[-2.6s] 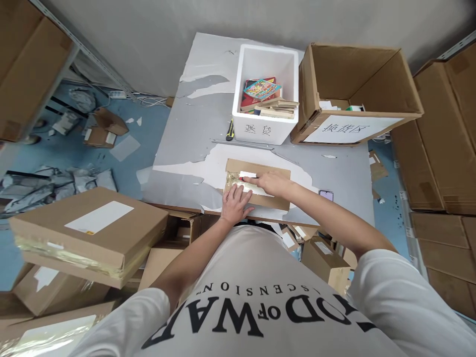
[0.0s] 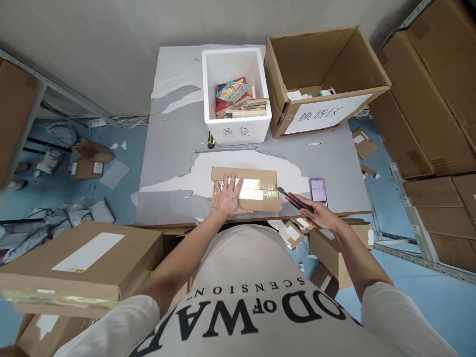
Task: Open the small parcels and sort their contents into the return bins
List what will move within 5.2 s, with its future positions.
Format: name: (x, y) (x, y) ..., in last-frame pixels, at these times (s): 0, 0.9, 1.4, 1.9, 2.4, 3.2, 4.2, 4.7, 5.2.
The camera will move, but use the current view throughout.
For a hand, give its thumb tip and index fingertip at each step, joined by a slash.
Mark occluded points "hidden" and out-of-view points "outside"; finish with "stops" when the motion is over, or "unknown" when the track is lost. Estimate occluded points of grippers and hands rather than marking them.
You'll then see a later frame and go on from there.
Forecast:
small taped cardboard parcel: (245, 188) (246, 188) (246, 188) (249, 174) (250, 180) (253, 181) (246, 172) (241, 176) (242, 176)
red and black utility knife: (295, 201) (317, 217) (286, 210) (295, 169) (270, 145) (295, 197) (289, 164) (273, 154) (287, 184)
left hand: (250, 210)/(242, 179) (252, 210)/(243, 179) (216, 167)/(218, 164) (210, 179)/(211, 175) (233, 215)/(233, 210) (226, 169)/(222, 161) (213, 178)/(211, 174) (215, 197)/(212, 195) (237, 193)/(220, 168)
right hand: (299, 211)/(294, 195) (319, 224)/(315, 209) (287, 213)/(286, 207) (294, 168)/(294, 168) (265, 144)/(269, 145) (295, 198)/(293, 194) (288, 164)/(287, 163) (272, 154)/(272, 151) (287, 187)/(287, 175)

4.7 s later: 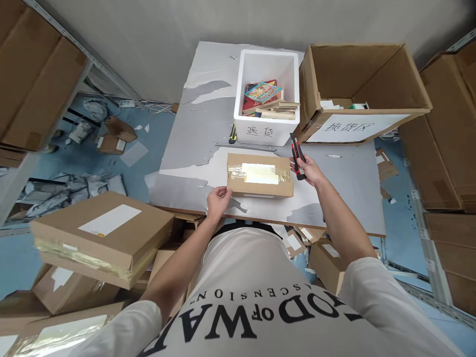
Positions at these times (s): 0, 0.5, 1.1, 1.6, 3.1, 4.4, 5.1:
red and black utility knife: (297, 159) (308, 190) (310, 191) (310, 194) (308, 196) (303, 203) (303, 203)
left hand: (231, 190)/(228, 188) (253, 191)/(241, 163) (257, 197)/(245, 167) (256, 201)/(244, 169) (254, 190)/(245, 169) (259, 207)/(256, 188) (255, 210)/(255, 188)
right hand: (295, 158)/(295, 156) (305, 194)/(305, 182) (306, 194)/(305, 181) (308, 201)/(305, 188) (304, 209)/(310, 196) (266, 182)/(269, 163) (275, 171)/(269, 165)

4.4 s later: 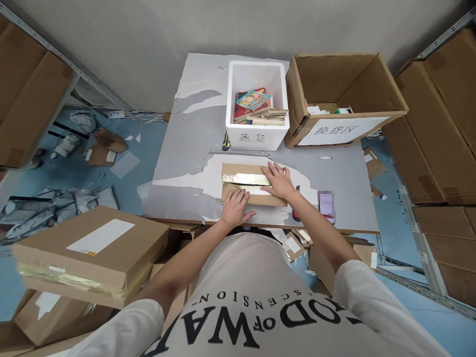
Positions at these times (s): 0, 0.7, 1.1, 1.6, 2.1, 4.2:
left hand: (255, 213)/(251, 193) (251, 216)/(250, 193) (250, 216)/(250, 193) (250, 217)/(250, 194) (249, 214)/(246, 188) (251, 196)/(249, 193)
right hand: (261, 187)/(263, 168) (268, 175)/(262, 171) (260, 171)/(261, 172) (265, 161)/(273, 155) (269, 162)/(265, 153) (258, 193)/(258, 192)

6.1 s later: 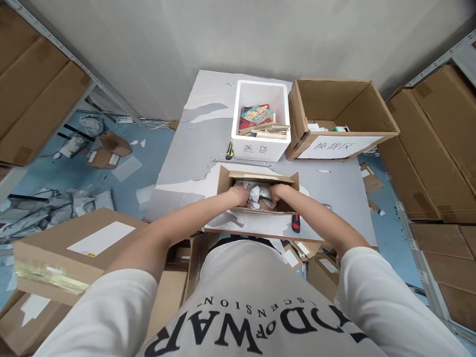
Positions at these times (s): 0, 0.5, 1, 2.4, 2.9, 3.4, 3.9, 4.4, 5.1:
small taped cardboard parcel: (259, 192) (260, 197) (259, 196) (262, 175) stops
crumpled white packing paper: (254, 196) (254, 197) (256, 194) (248, 212) (230, 206) (214, 198) stops
green and white product box: (263, 192) (263, 192) (263, 192) (263, 192) (263, 192) (263, 192) (263, 192) (254, 168) (252, 168)
left hand: (250, 210)/(249, 188) (252, 197)/(249, 185) (246, 192)/(248, 192) (241, 205)/(241, 203) (220, 199)/(219, 195) (205, 189)/(192, 175) (249, 177)/(252, 166) (241, 193)/(244, 158) (242, 194)/(244, 160)

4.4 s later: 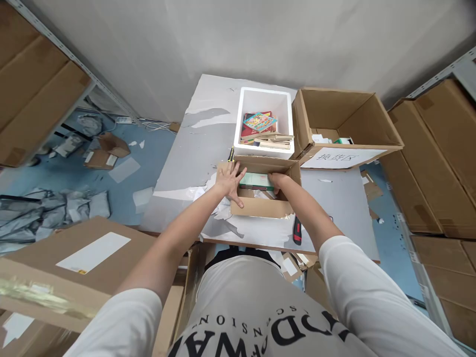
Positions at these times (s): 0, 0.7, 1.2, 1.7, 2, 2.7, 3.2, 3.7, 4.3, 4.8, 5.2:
green and white product box: (257, 180) (255, 179) (261, 183) (288, 223) (289, 262) (267, 235) (269, 236) (269, 237) (265, 237) (269, 241) (267, 238)
left hand: (242, 204)/(246, 167) (243, 205)/(246, 169) (245, 204)/(245, 169) (248, 197)/(245, 169) (249, 197)/(245, 170) (247, 211)/(251, 202) (259, 231)/(256, 205) (257, 232)/(258, 209) (255, 229)/(258, 212) (253, 236)/(269, 224) (265, 235)/(261, 216)
right hand: (278, 194)/(269, 178) (272, 192)/(267, 178) (268, 187)/(269, 178) (291, 192)/(292, 175) (280, 228)/(282, 211) (260, 230)/(258, 215) (266, 234)/(267, 210) (268, 232)/(265, 211) (272, 245)/(265, 239) (270, 230)/(265, 233) (277, 230)/(270, 230)

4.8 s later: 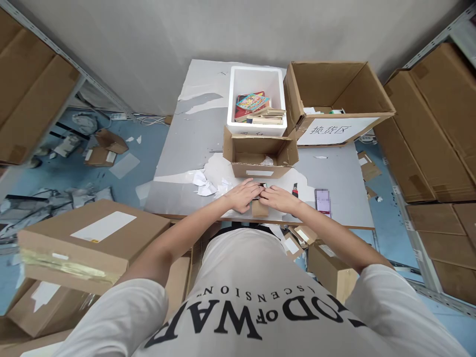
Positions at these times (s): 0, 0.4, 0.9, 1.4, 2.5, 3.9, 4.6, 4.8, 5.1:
pink insulated bottle: hidden (260, 192) (255, 192) (254, 190) (275, 152) (278, 161) (277, 164) (275, 163) (274, 158)
left hand: (250, 206)/(265, 195) (261, 205)/(257, 188) (263, 204)/(254, 183) (261, 202)/(254, 184) (260, 192)/(250, 166) (274, 195)/(262, 178) (254, 183)/(274, 191) (252, 181)/(276, 190) (270, 190)/(256, 175)
right hand: (266, 200)/(262, 204) (272, 200)/(267, 201) (254, 199)/(259, 187) (257, 196)/(258, 184) (286, 126)/(289, 122) (300, 126)/(286, 126) (311, 131)/(285, 126) (301, 136)/(285, 125) (287, 133)/(283, 125)

